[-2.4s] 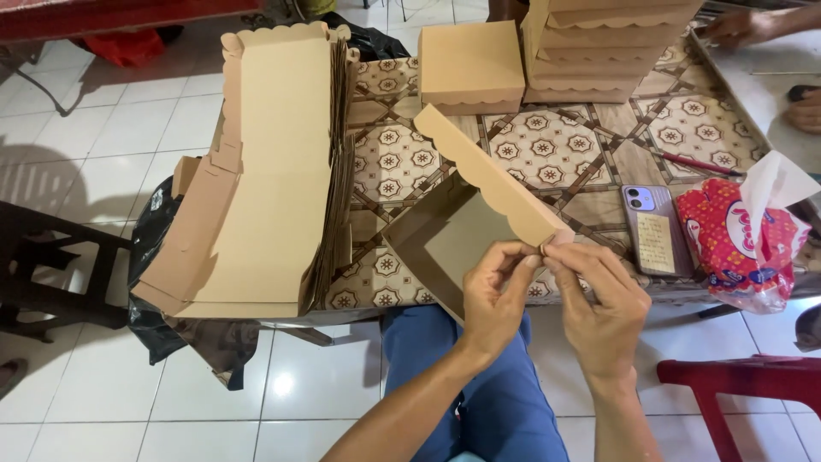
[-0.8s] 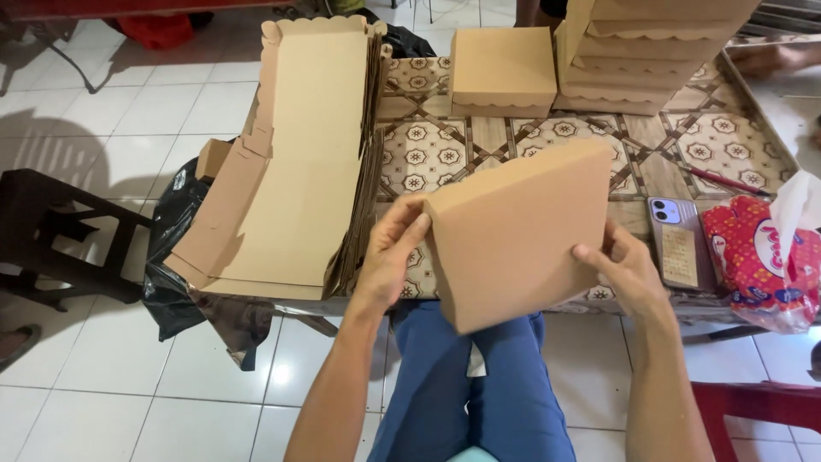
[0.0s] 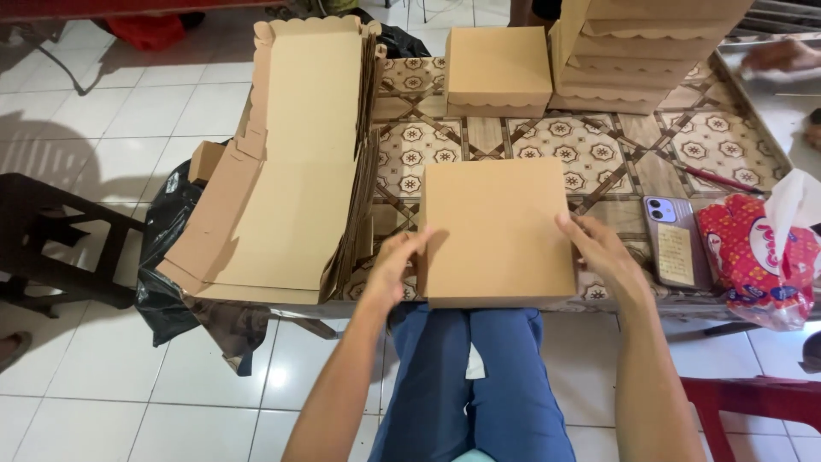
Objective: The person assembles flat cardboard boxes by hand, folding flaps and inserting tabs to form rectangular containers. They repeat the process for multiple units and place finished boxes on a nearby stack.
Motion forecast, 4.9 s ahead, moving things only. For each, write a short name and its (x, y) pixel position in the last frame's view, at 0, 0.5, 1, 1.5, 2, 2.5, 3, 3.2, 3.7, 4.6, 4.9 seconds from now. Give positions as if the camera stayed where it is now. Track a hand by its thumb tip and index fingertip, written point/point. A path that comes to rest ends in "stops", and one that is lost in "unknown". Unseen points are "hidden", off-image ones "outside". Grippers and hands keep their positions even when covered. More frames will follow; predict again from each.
brown cardboard box with scalloped lid: (498, 232) (497, 236) (509, 244) (512, 253) (509, 264) (506, 282) (503, 291) (503, 292) (503, 371) (465, 91) (485, 23)
left hand: (431, 229)/(426, 244) (441, 191)/(427, 196) (447, 207)/(433, 205) (444, 212)/(443, 201) (440, 230)/(449, 203) (432, 246)/(426, 233) (431, 243)/(429, 242) (434, 245)/(432, 242) (496, 305)/(492, 276) (382, 110)/(355, 112) (451, 51)/(410, 79)
right hand: (564, 218)/(573, 223) (548, 187)/(556, 195) (550, 184)/(559, 180) (550, 195)/(563, 179) (548, 194)/(553, 171) (531, 201)/(532, 183) (525, 206)/(531, 218) (518, 202)/(519, 214) (480, 280)/(469, 262) (564, 243)/(560, 232) (532, 241)/(534, 225)

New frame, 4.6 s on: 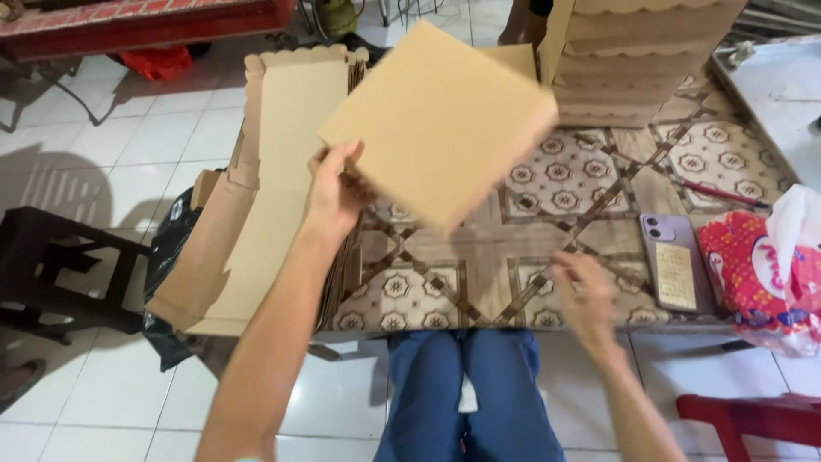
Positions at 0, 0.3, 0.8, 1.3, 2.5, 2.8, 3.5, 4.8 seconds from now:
brown cardboard box with scalloped lid: (439, 126) (462, 52) (492, 53) (483, 63) (483, 63) (483, 63) (483, 63) hidden
brown cardboard box blank with scalloped flaps: (269, 195) (269, 195) (269, 195) (269, 195) (266, 185) (366, 233) (495, 284) (465, 264)
left hand: (358, 146)/(334, 147) (431, 81)/(394, 107) (463, 80)/(415, 105) (433, 158)/(417, 145) (290, 241)/(302, 231) (427, 346)/(423, 322) (544, 446)/(567, 409) (418, 388)/(416, 380)
right hand: (556, 269)/(551, 258) (524, 266)/(526, 250) (530, 270)/(528, 253) (532, 269)/(529, 260) (530, 273)/(525, 263) (528, 261)/(512, 245) (594, 294)/(590, 261) (477, 379)/(462, 393)

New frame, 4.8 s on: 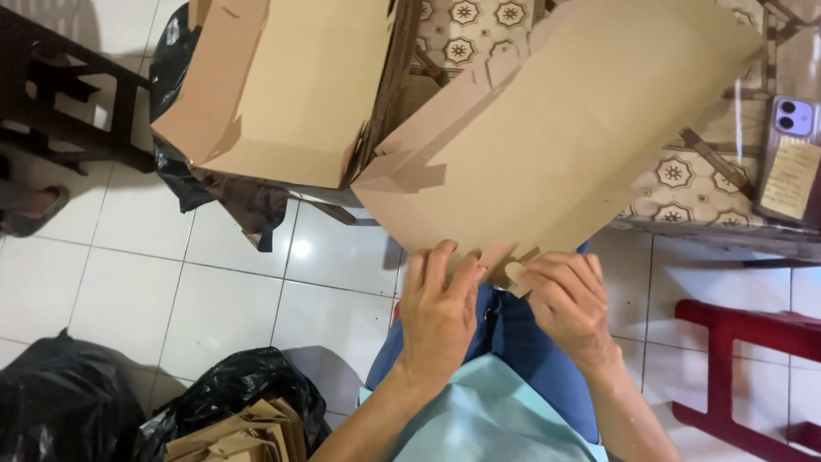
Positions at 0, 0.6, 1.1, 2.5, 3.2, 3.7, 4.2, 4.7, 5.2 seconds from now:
brown cardboard box blank with scalloped flaps: (558, 128) (560, 116) (565, 112) (584, 93) (589, 82) (587, 83) (586, 88) (574, 89) (579, 90)
left hand: (479, 267)/(476, 258) (496, 226)/(493, 239) (530, 228)/(533, 233) (522, 224)/(510, 234) (526, 218)/(517, 230) (524, 223)/(518, 233) (496, 242)/(498, 245) (490, 240)/(489, 240) (551, 195)/(541, 202)
right hand: (542, 266)/(523, 279) (533, 275)/(561, 256) (514, 273)/(508, 262) (539, 245)/(528, 254) (531, 234)/(530, 242) (533, 233)/(531, 241) (535, 245)/(533, 239) (520, 255)/(512, 249) (513, 251)/(511, 253)

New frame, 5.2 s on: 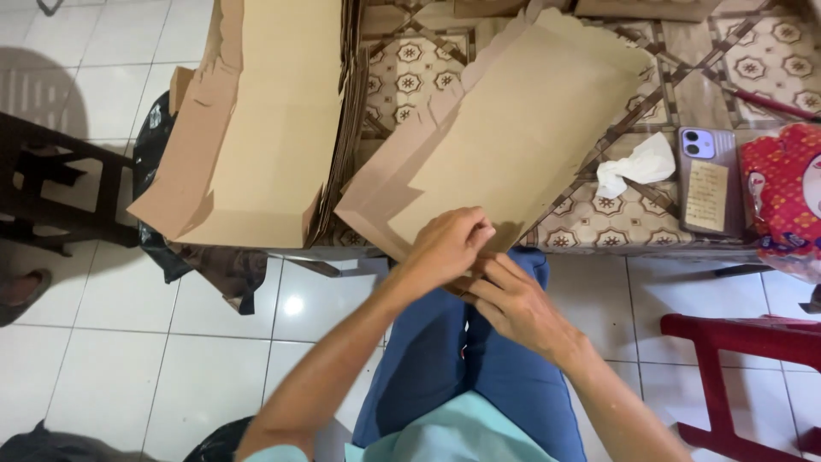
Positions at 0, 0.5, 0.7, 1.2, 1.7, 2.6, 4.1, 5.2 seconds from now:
brown cardboard box blank with scalloped flaps: (500, 144) (503, 146) (499, 144) (500, 155) (493, 155) (499, 163) (500, 161) (506, 161)
left hand: (491, 235)/(486, 241) (466, 243)/(457, 251) (509, 293)/(492, 257) (513, 271)/(508, 256) (589, 191)/(567, 189) (537, 204)/(542, 197) (535, 195)/(535, 199) (545, 196)/(544, 200)
right hand: (463, 289)/(460, 292) (581, 234)/(574, 211) (580, 206)/(578, 170) (560, 194)/(556, 185) (551, 235)/(551, 226) (556, 231)/(552, 230) (555, 215)/(548, 219) (559, 216)/(551, 217)

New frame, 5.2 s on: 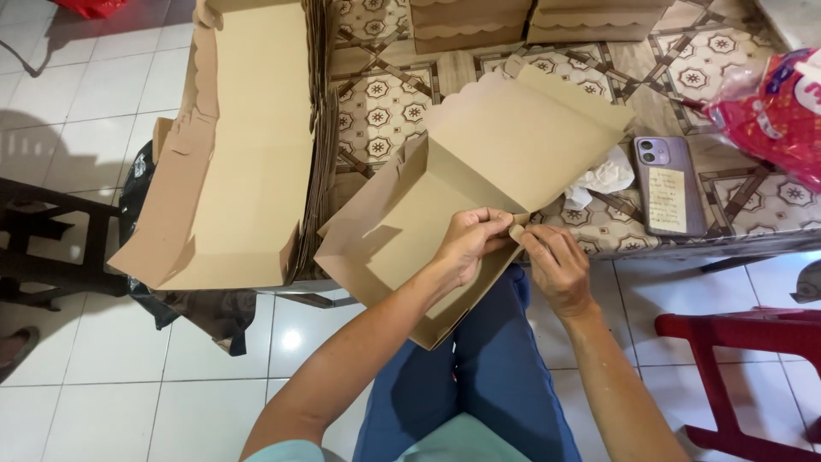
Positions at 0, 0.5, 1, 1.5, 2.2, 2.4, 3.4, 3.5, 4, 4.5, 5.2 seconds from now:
brown cardboard box blank with scalloped flaps: (472, 186) (474, 185) (472, 192) (473, 195) (468, 228) (469, 221) (351, 193) (354, 192) (354, 194) (356, 191) (360, 192)
left hand: (513, 215)/(514, 219) (510, 216)/(515, 220) (517, 223)/(519, 228) (513, 237)/(513, 239) (419, 175)/(385, 163) (409, 175)/(388, 165) (484, 261)/(490, 241) (486, 249)/(493, 245) (469, 244)/(477, 242) (486, 234)/(489, 239) (492, 230)/(492, 237)
right hand: (525, 234)/(518, 236) (529, 232)/(519, 230) (533, 240)/(522, 235) (535, 251)/(520, 239) (551, 239)/(537, 222) (549, 205)/(529, 196) (481, 273)/(487, 264) (490, 266)/(483, 270) (485, 253)/(483, 264) (487, 248)/(486, 260) (489, 247)/(488, 256)

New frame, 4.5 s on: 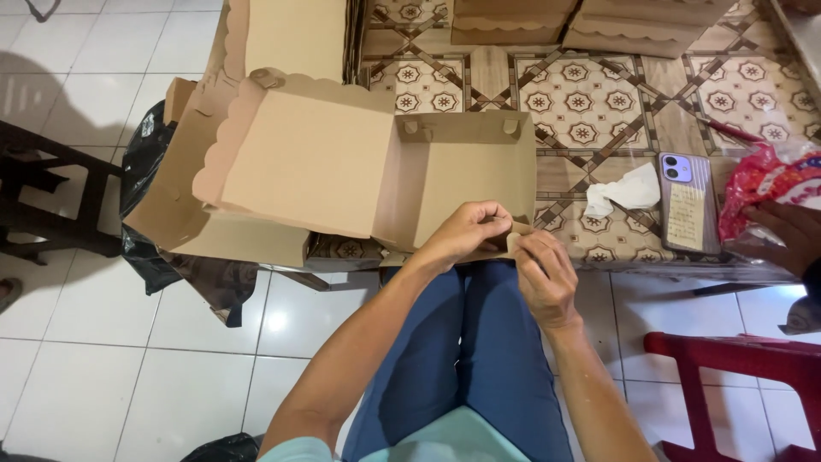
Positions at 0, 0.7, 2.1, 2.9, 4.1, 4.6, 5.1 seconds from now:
brown cardboard box blank with scalloped flaps: (389, 169) (392, 171) (398, 173) (391, 172) (403, 172) (407, 166) (412, 165)
left hand: (511, 228)/(514, 233) (517, 225)/(516, 232) (523, 227)/(520, 233) (521, 235)/(522, 236) (428, 227)/(426, 228) (435, 218)/(429, 221) (440, 213)/(436, 217)
right hand: (517, 240)/(514, 252) (519, 239)/(517, 248) (529, 234)/(526, 243) (521, 244)/(523, 240) (425, 247)/(427, 253) (439, 235)/(442, 251) (442, 236)/(445, 250)

